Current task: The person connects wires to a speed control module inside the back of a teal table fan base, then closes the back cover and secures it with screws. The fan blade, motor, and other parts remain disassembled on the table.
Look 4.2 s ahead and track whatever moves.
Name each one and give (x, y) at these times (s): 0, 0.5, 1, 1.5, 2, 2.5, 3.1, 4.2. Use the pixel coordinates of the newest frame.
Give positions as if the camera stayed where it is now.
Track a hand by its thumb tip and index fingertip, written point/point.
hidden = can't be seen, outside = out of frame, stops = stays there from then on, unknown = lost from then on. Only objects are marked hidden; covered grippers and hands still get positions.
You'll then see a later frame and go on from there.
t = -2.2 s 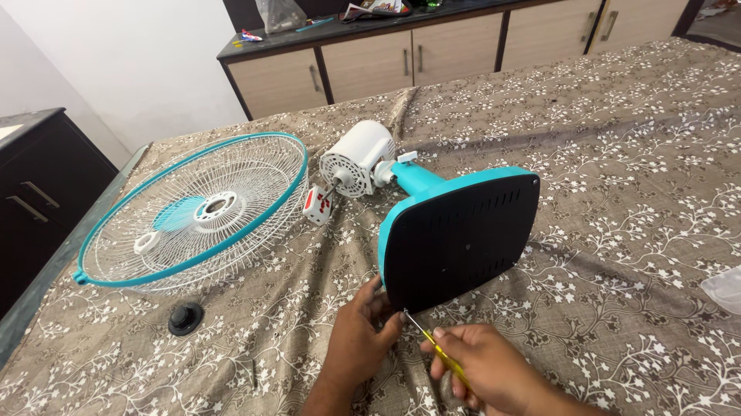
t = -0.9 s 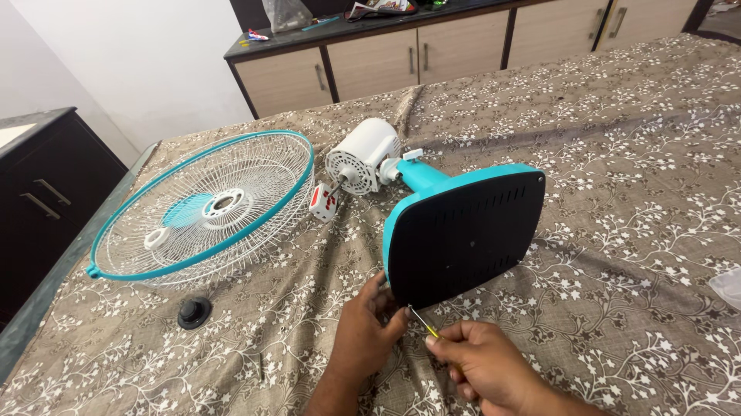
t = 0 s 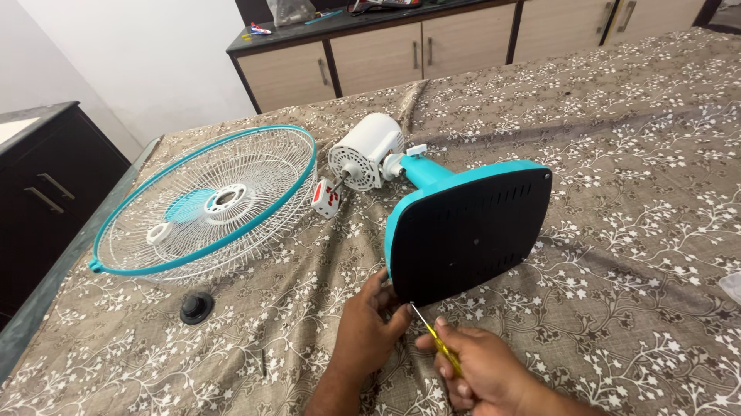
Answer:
yellow-handled screwdriver: (441, 344) (435, 331) (440, 326) (437, 323) (449, 321) (443, 333) (558, 274) (558, 276)
left hand: (410, 307)/(395, 264) (408, 307)/(394, 263) (409, 307)/(394, 262) (407, 311)/(393, 266) (406, 310)/(392, 263) (406, 311)/(392, 265) (420, 305)/(390, 252) (438, 297)/(424, 275)
right hand: (443, 319)/(425, 346) (434, 334)/(430, 348) (440, 336)/(442, 330) (443, 325)/(441, 344) (438, 330)/(446, 319) (449, 318)/(441, 328) (559, 283)/(557, 274) (565, 290)/(566, 278)

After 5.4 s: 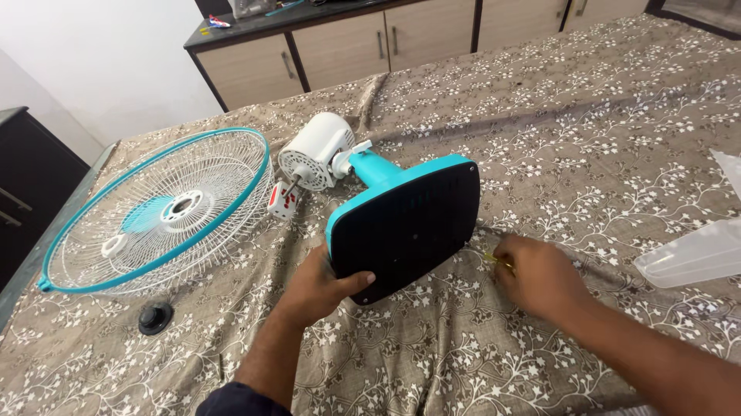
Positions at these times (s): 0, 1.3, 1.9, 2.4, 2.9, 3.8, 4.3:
teal table fan body with black base and white motor: (391, 216) (394, 214) (395, 216) (394, 216) (394, 211) (419, 206) (418, 206)
yellow-handled screwdriver: (498, 261) (496, 265) (495, 258) (499, 258) (499, 257) (511, 253) (508, 251)
left hand: (373, 281)/(367, 251) (367, 294)/(365, 246) (368, 294)/(362, 248) (370, 293)/(361, 247) (375, 291)/(360, 240) (468, 194)/(441, 179) (462, 194)/(436, 183)
right hand: (499, 268)/(502, 261) (502, 251)/(493, 260) (503, 265)/(501, 262) (499, 265)/(500, 258) (497, 254)/(492, 268) (523, 266)/(523, 262) (522, 266)/(521, 261)

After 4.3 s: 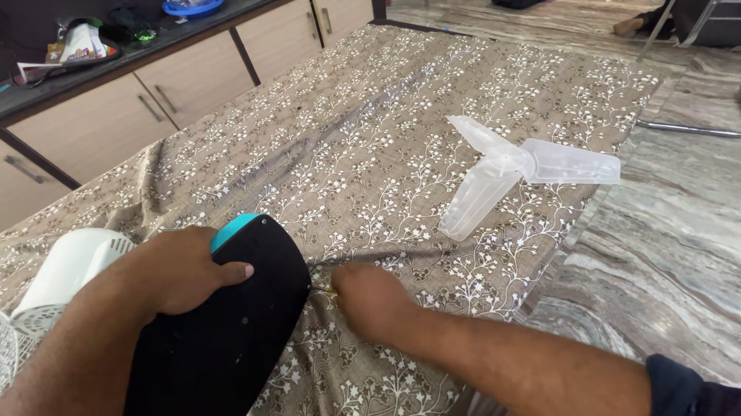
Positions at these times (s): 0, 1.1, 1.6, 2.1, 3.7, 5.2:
teal table fan body with black base and white motor: (206, 310) (197, 313) (207, 318) (201, 319) (222, 268) (239, 254)
yellow-handled screwdriver: (331, 292) (327, 294) (330, 292) (328, 288) (384, 295) (385, 312)
left hand: (247, 273)/(221, 269) (243, 277)/(216, 269) (245, 278)/(221, 265) (240, 279)/(223, 266) (252, 307)/(230, 297) unknown
right hand: (348, 300)/(346, 294) (345, 301)/(343, 295) (334, 310)/(341, 292) (341, 297)/(339, 296) (374, 309)/(379, 302) (380, 322)/(390, 314)

